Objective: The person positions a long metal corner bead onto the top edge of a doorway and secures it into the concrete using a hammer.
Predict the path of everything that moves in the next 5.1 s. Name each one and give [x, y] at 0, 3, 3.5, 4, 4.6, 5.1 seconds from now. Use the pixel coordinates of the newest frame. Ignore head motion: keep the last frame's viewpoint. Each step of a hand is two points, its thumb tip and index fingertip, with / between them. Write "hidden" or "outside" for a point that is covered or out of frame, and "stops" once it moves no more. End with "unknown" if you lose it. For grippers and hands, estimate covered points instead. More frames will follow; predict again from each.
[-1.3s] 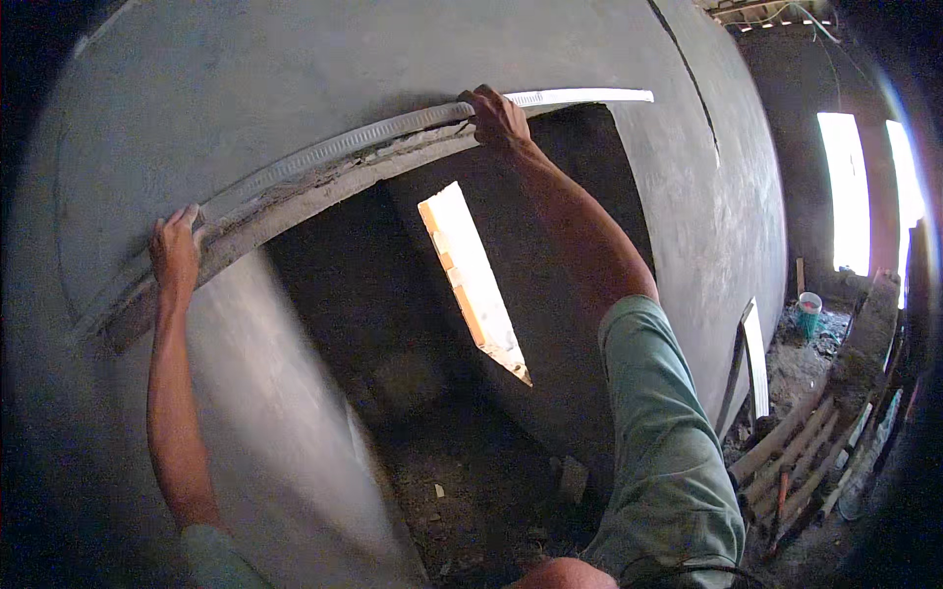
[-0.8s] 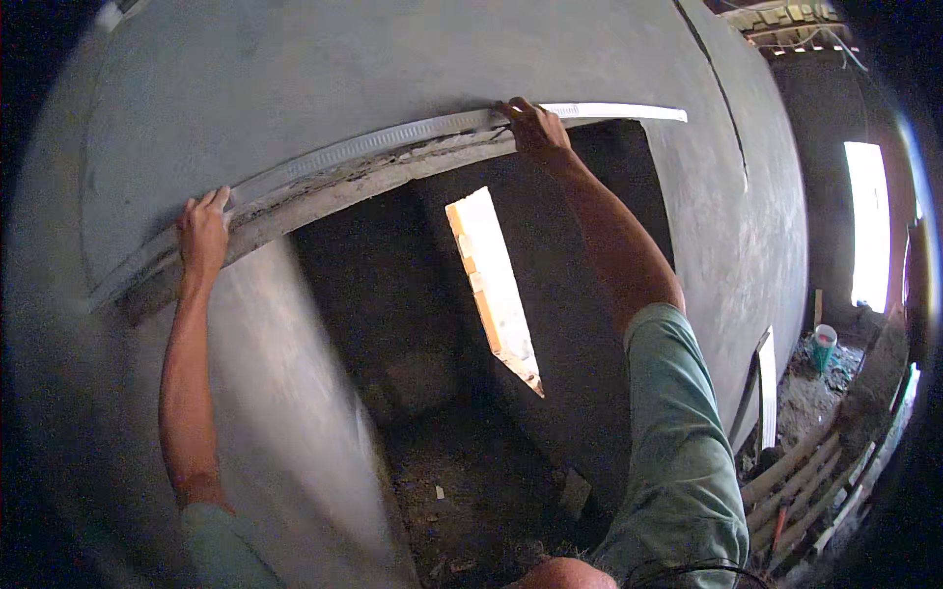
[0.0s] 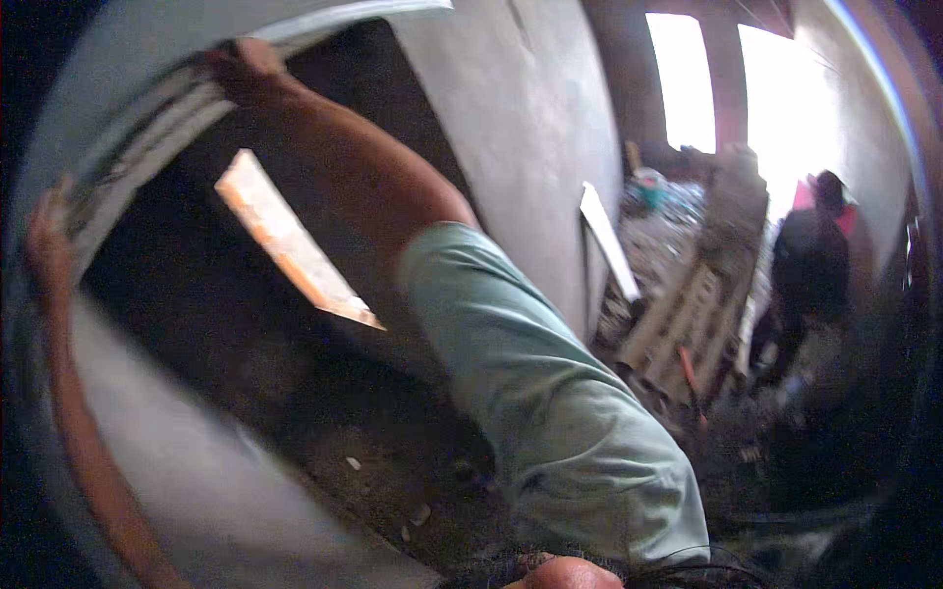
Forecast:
long metal corner bead: [136, 115] hidden hidden hidden [54, 179] [39, 210]
right hand: [220, 58]/[212, 52] [674, 375]/[682, 366] [683, 362]/[692, 351] [632, 322]/[635, 313] [145, 97]/[136, 65] [180, 82]/[165, 58]

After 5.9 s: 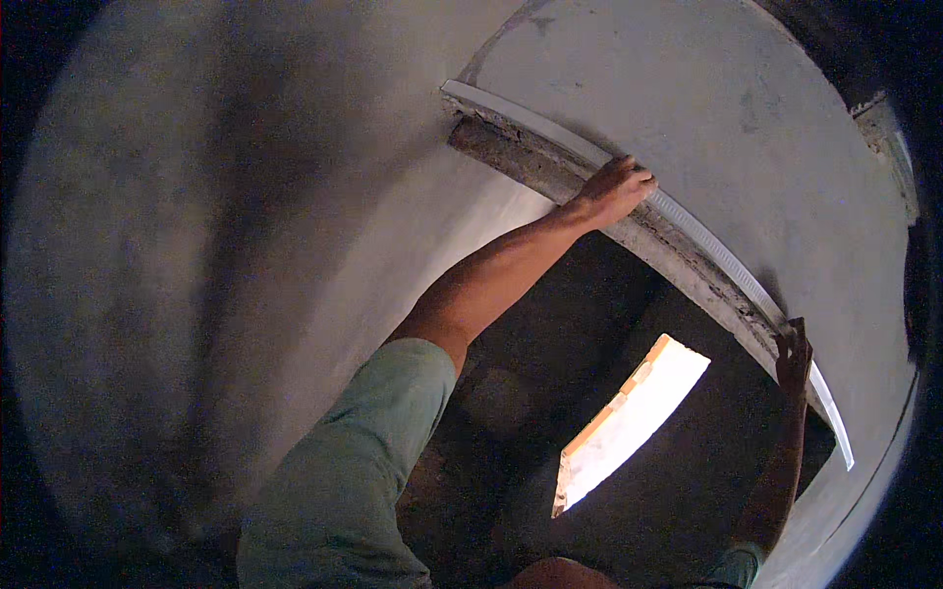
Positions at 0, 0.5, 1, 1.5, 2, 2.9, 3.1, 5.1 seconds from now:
long metal corner bead: [700, 236] [698, 233] [694, 227] [749, 294] [748, 293] [746, 292] [750, 296] hidden
left hand: [644, 195]/[653, 185] [653, 187]/[644, 188] [630, 187]/[637, 172] [621, 190]/[644, 175] [610, 184]/[631, 167] [607, 184]/[629, 168] [627, 200]/[651, 180] unknown

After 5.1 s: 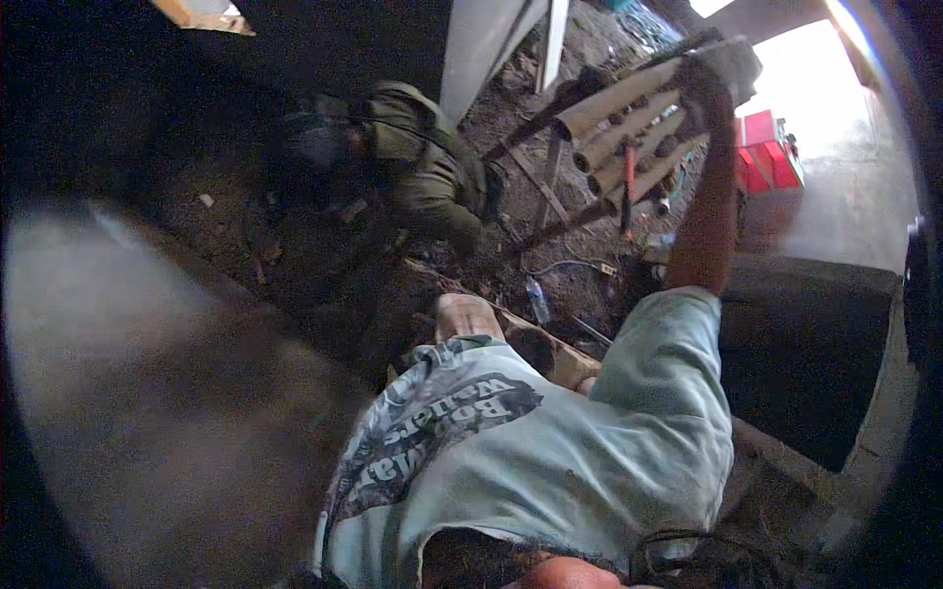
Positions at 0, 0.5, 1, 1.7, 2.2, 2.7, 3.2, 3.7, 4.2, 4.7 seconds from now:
orange-handled hammer: [628, 180] [628, 175] [614, 153] hidden hidden hidden hidden hidden hidden hidden
right hand: [705, 80]/[707, 70] [622, 195]/[626, 194] [621, 178]/[627, 167] unknown

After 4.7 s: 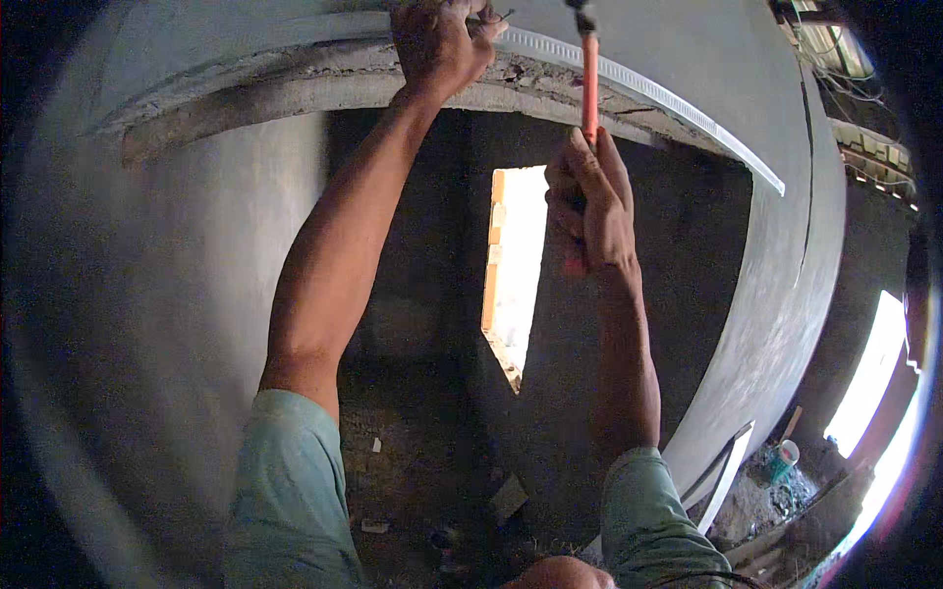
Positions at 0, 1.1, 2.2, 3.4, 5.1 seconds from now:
orange-handled hammer: [591, 110] [604, 80] [605, 86] [617, 39] [578, 111]
left hand: [509, 23]/[491, 25] [506, 22]/[494, 23] [509, 31]/[501, 26] [452, 42]/[480, 12] [459, 47]/[483, 16]
right hand: [597, 134]/[576, 154] [574, 122]/[582, 125] [578, 118]/[581, 123] [576, 57]/[599, 55] [574, 147]/[578, 138]

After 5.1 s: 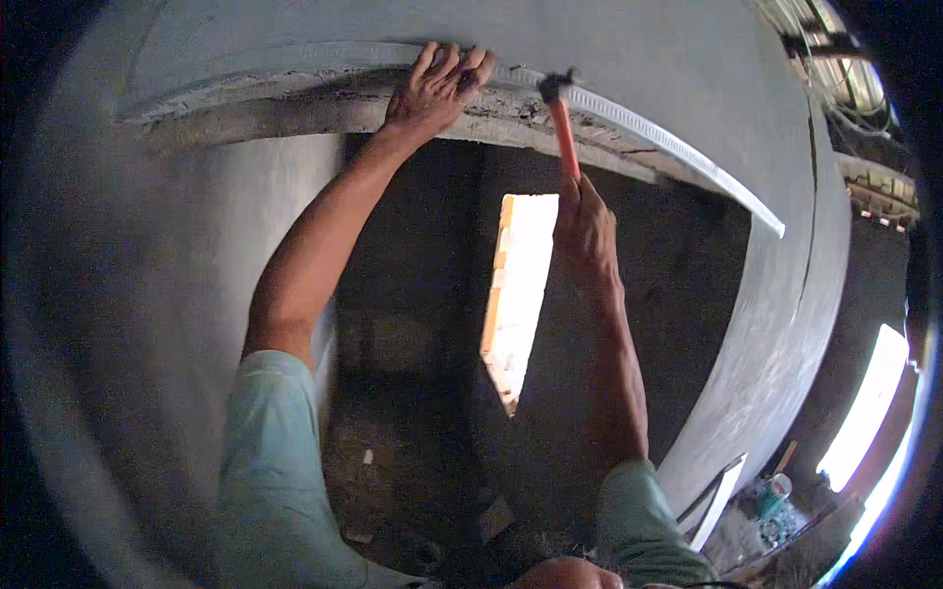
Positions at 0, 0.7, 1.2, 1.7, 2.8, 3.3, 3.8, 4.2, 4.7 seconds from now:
long metal corner bead: [513, 77] [505, 78] [512, 78] [498, 85] [489, 88] [496, 123] hidden hidden hidden
orange-handled hammer: [569, 155] [656, 128] [660, 221] [594, 514] hidden outside outside outside outside
left hand: [463, 86]/[486, 58] [454, 86]/[480, 55] [465, 85]/[490, 53] [476, 92]/[486, 59] [411, 72]/[424, 38] [374, 67]/[379, 49] unknown
right hand: [563, 188]/[568, 179] [631, 162]/[618, 166] [644, 245]/[624, 262] [584, 531]/[580, 528] outside outside outside outside outside

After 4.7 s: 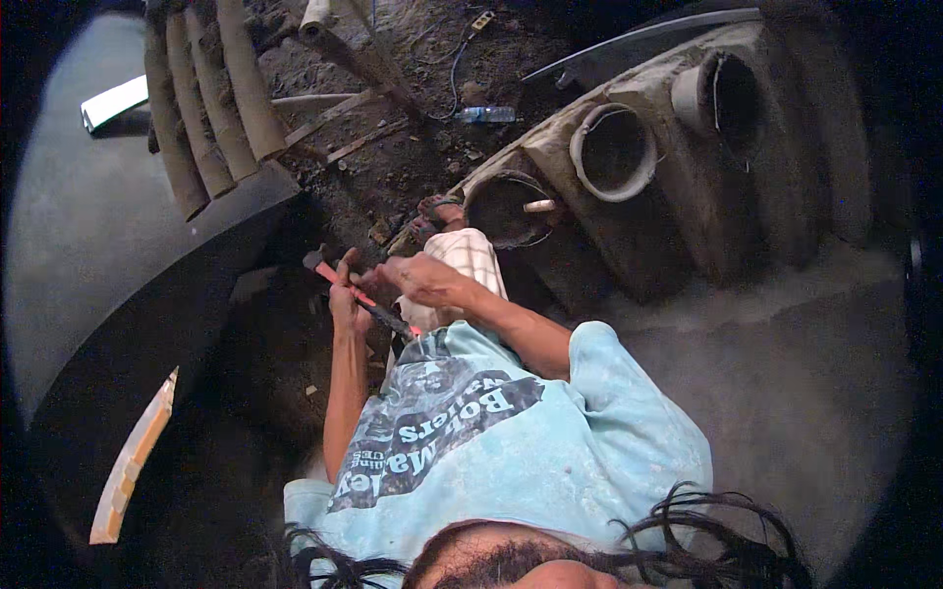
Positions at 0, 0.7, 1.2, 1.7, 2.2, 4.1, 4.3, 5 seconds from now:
orange-handled hammer: [355, 293] [366, 264] [317, 289] [357, 375] [364, 383] [249, 262] [246, 255] [243, 269]
left hand: [342, 261]/[354, 253] [357, 238]/[382, 233] [314, 270]/[335, 269] [351, 365]/[365, 361] [357, 375]/[372, 366] unknown
right hand: [393, 292]/[392, 279] [389, 283]/[387, 296] [399, 165]/[400, 166] [271, 119]/[270, 109] [294, 104]/[293, 97] [284, 298]/[286, 291] [275, 291]/[277, 283] [273, 303]/[276, 294]

